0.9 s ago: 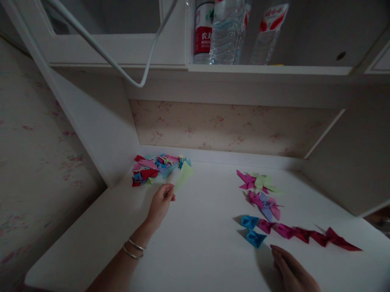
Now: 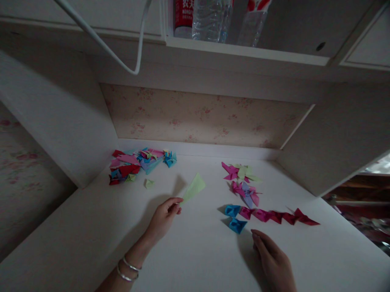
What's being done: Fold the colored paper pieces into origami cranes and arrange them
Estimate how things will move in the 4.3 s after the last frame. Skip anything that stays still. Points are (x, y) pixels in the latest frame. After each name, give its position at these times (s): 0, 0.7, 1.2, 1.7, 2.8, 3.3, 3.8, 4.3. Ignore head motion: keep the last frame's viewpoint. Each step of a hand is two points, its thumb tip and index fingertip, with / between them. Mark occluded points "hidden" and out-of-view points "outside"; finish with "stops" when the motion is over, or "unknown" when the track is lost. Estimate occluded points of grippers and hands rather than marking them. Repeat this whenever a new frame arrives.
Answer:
light green paper airplane: (194, 188) (210, 199) (208, 200) (218, 223) (241, 245) (210, 228) (195, 199) (211, 234)
left hand: (180, 205)/(182, 201) (202, 224)/(206, 219) (198, 222)/(202, 215) (202, 241)/(208, 234) (236, 275)/(238, 264) (210, 233)/(216, 229) (200, 208)/(202, 208) (227, 250)/(231, 243)
right hand: (254, 236)/(251, 233) (254, 238)/(250, 234) (255, 238)/(251, 235) (262, 241)/(257, 235) (303, 254)/(295, 248) (293, 251)/(289, 245) (273, 241)/(268, 238) (273, 239)/(268, 237)

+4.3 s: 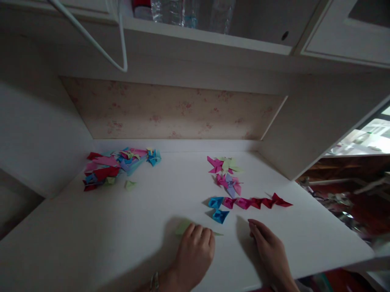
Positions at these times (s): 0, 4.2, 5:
light green paper airplane: (190, 230) (210, 241) (210, 241)
light blue paper airplane: (135, 165) (162, 198) (164, 200)
left hand: (208, 242)/(212, 235) (154, 193)/(159, 187) (151, 195)/(152, 189)

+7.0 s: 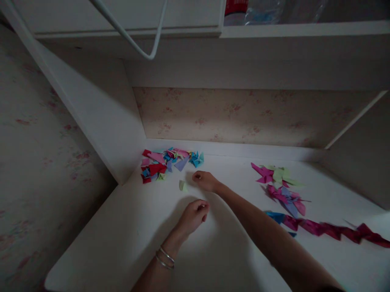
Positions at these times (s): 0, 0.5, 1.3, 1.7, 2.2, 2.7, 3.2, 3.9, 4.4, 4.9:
lavender paper airplane: (181, 165) (182, 168) (184, 172) (176, 166) (205, 173) (228, 209) (247, 219) (318, 271) (308, 268) (316, 272)
left hand: (210, 207)/(211, 210) (208, 207)/(208, 213) (210, 205)/(211, 211) (211, 205)/(212, 208) (206, 196)/(212, 202) (232, 228)/(233, 236) (222, 214)/(227, 223) (223, 217)/(226, 223) (225, 221)/(226, 225) (189, 195)/(192, 186)
right hand: (194, 180)/(194, 180) (179, 169)/(178, 163) (186, 173)/(185, 168) (181, 167)/(181, 164) (205, 171)/(205, 172) (235, 213)/(232, 213) (261, 226)/(254, 225) (339, 270)/(336, 278) (329, 268)/(325, 272) (357, 269)/(348, 265)

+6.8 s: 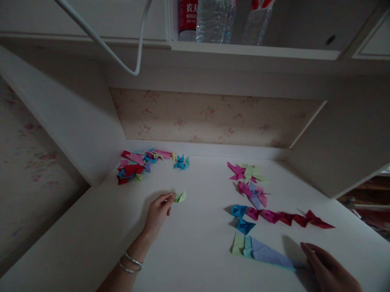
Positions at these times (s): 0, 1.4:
small light green origami boat: (180, 197) (270, 228)
left hand: (176, 196)/(177, 196) (261, 225)/(261, 227)

